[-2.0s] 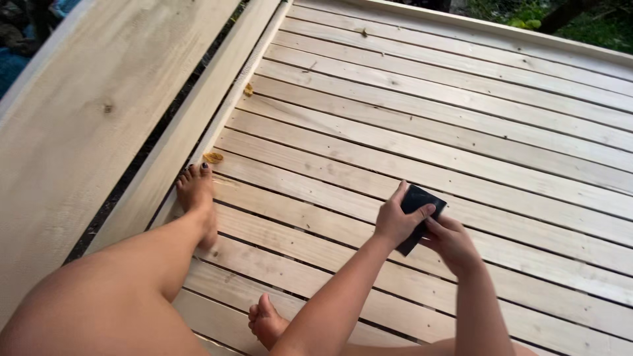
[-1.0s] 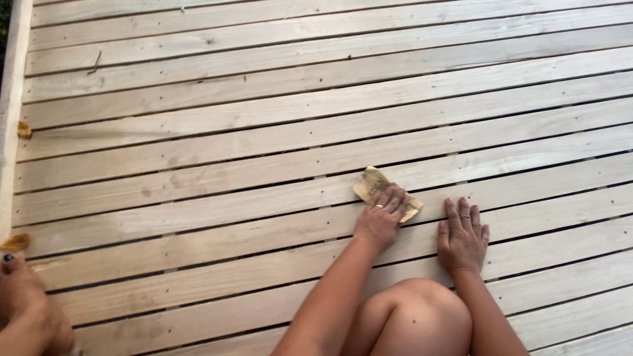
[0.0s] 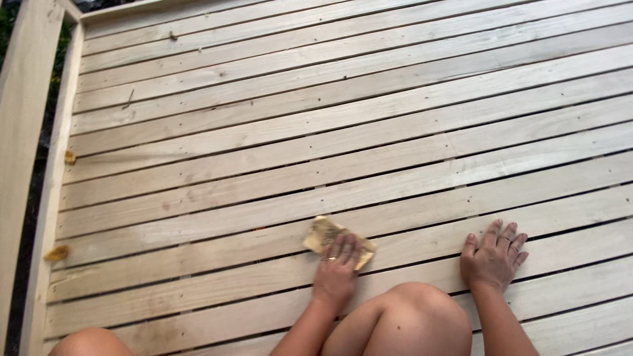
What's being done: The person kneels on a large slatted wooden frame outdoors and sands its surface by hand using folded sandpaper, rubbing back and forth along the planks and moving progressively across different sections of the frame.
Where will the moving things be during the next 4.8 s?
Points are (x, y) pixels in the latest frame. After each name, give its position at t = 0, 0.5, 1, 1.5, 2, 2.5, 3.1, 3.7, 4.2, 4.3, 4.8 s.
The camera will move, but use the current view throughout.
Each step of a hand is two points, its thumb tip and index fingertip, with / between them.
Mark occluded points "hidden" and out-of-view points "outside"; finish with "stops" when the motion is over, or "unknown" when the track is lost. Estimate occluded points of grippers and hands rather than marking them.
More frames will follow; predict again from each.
black and tan sandpaper sheet: (339, 243) (444, 200) (484, 191) (429, 213) (395, 230) (447, 173) (450, 175) (346, 240) (413, 196) (372, 230) (453, 176)
left hand: (353, 268)/(357, 239) (455, 229)/(462, 207) (491, 216)/(504, 196) (448, 248)/(443, 214) (409, 262)/(407, 230) (475, 195)/(463, 167) (478, 189)/(467, 158) (368, 254)/(371, 240) (431, 218)/(442, 195) (387, 252)/(398, 229) (479, 193)/(486, 172)
right hand: (470, 231)/(501, 215) (473, 248)/(504, 230) (467, 255)/(498, 238) (464, 253)/(480, 231) (463, 253)/(482, 230) (463, 255)/(482, 232) (464, 255)/(483, 232) (461, 253)/(480, 231) (461, 258)/(482, 235) stops

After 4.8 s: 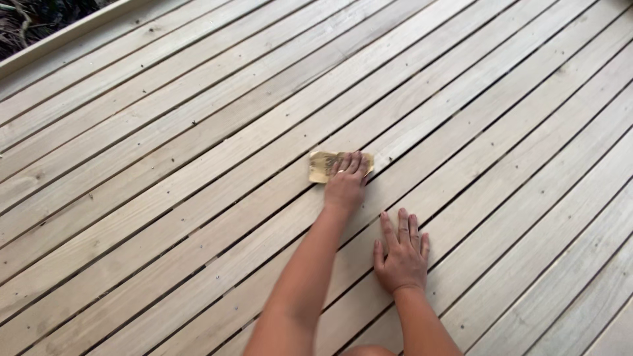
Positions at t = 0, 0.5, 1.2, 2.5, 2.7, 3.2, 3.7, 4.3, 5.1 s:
black and tan sandpaper sheet: (341, 167) (297, 291) (280, 315) (228, 290) outside (247, 277) outside outside outside
left hand: (369, 173)/(367, 151) (320, 311)/(326, 279) (303, 338)/(309, 302) (253, 290)/(241, 266) (151, 352)/(128, 321) (272, 286)/(264, 259) (168, 344)/(143, 319) (142, 351)/(113, 343) outside/(118, 353)
right hand: (378, 243)/(385, 213) (390, 239)/(401, 211) (394, 241)/(409, 211) (282, 225)/(307, 199) (271, 241)/(293, 209) (278, 237)/(298, 208) stops

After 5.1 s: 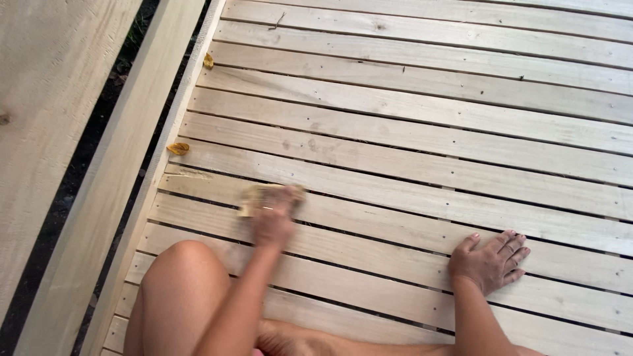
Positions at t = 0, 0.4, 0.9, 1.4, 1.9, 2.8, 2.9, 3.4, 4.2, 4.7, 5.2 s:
black and tan sandpaper sheet: (271, 201) (346, 217) (370, 234) (330, 231) (372, 235) (291, 221) (239, 222) (438, 206) (430, 207) (394, 204) (339, 203)
left hand: (284, 217)/(289, 195) (360, 237)/(369, 221) (382, 253)/(388, 227) (347, 243)/(350, 220) (390, 257)/(392, 231) (313, 226)/(314, 204) (262, 213)/(255, 197) (457, 227)/(462, 204) (434, 229)/(449, 213) (406, 225)/(420, 204) (349, 227)/(362, 202)
right hand: (476, 238)/(517, 233) (475, 239)/(517, 233) (475, 238)/(516, 233) (475, 239)/(516, 233) (476, 238)/(517, 233) (482, 243)/(513, 232) (482, 243)/(512, 232) (479, 247)/(510, 237) (477, 248)/(509, 237) (473, 250)/(504, 240) (476, 252)/(503, 241)

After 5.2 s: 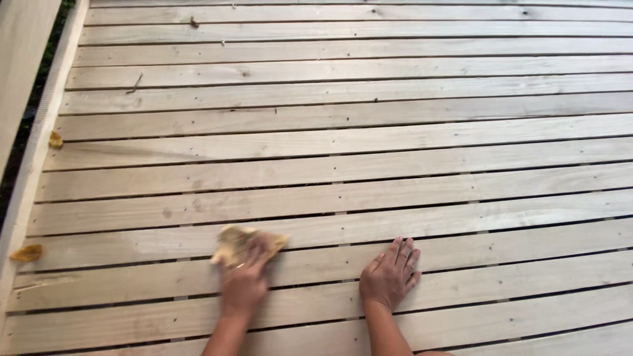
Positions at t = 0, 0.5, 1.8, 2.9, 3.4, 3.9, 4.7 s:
black and tan sandpaper sheet: (248, 246) (370, 206) (149, 226) (206, 220) (195, 215) (200, 222) (203, 188)
left hand: (265, 267)/(271, 238) (384, 229)/(386, 208) (179, 225)/(170, 205) (226, 224)/(217, 205) (217, 224)/(211, 205) (222, 236)/(215, 213) (226, 199)/(218, 181)
right hand: (383, 255)/(401, 237) (384, 252)/(403, 238) (373, 240)/(392, 224) (371, 241)/(391, 232) (369, 241)/(390, 231) (372, 236)/(393, 226) (382, 230)/(404, 221)

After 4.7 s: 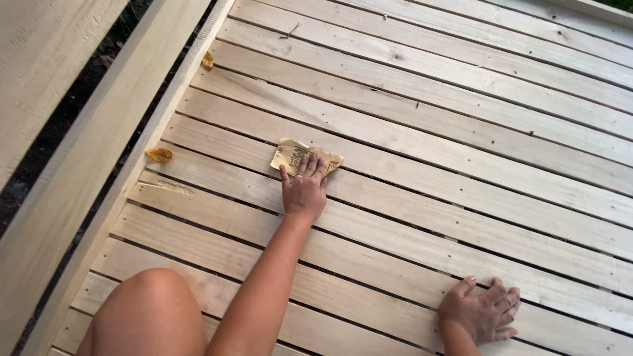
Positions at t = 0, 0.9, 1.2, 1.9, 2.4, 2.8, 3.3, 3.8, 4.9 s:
black and tan sandpaper sheet: (306, 161) (314, 176) (309, 174) (285, 170) (266, 164) (366, 192) (367, 209) (360, 242) (342, 179)
left hand: (323, 180)/(321, 160) (327, 200)/(328, 175) (319, 198)/(323, 172) (306, 188)/(299, 163) (284, 180)/(285, 163) (377, 214)/(378, 200) (343, 205)/(333, 187) (333, 205)/(315, 179) (332, 201)/(315, 177)
right hand: (471, 279)/(499, 280) (374, 220)/(392, 196) (373, 221)/(391, 196) (388, 231)/(411, 202) (386, 233)/(411, 202) (381, 231)/(410, 200) (368, 222)/(403, 198) (365, 242)/(395, 214) (338, 200)/(340, 177)

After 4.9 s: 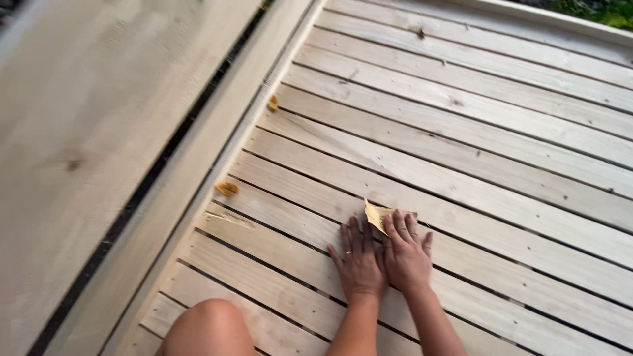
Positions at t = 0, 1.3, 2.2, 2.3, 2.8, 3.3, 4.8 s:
black and tan sandpaper sheet: (390, 220) (350, 213) (405, 254) (447, 280) (360, 223) (347, 208) (516, 280)
left hand: (380, 243)/(363, 217) (375, 252)/(349, 225) (371, 252)/(339, 228) (372, 254)/(339, 231) (378, 260)/(343, 231) (377, 259)/(344, 229) (368, 257)/(342, 232)
right hand: (385, 241)/(388, 217) (358, 236)/(355, 215) (413, 279)/(407, 252) (447, 305)/(442, 274) (370, 247)/(362, 224) (352, 230)/(347, 210) (517, 303)/(520, 272)

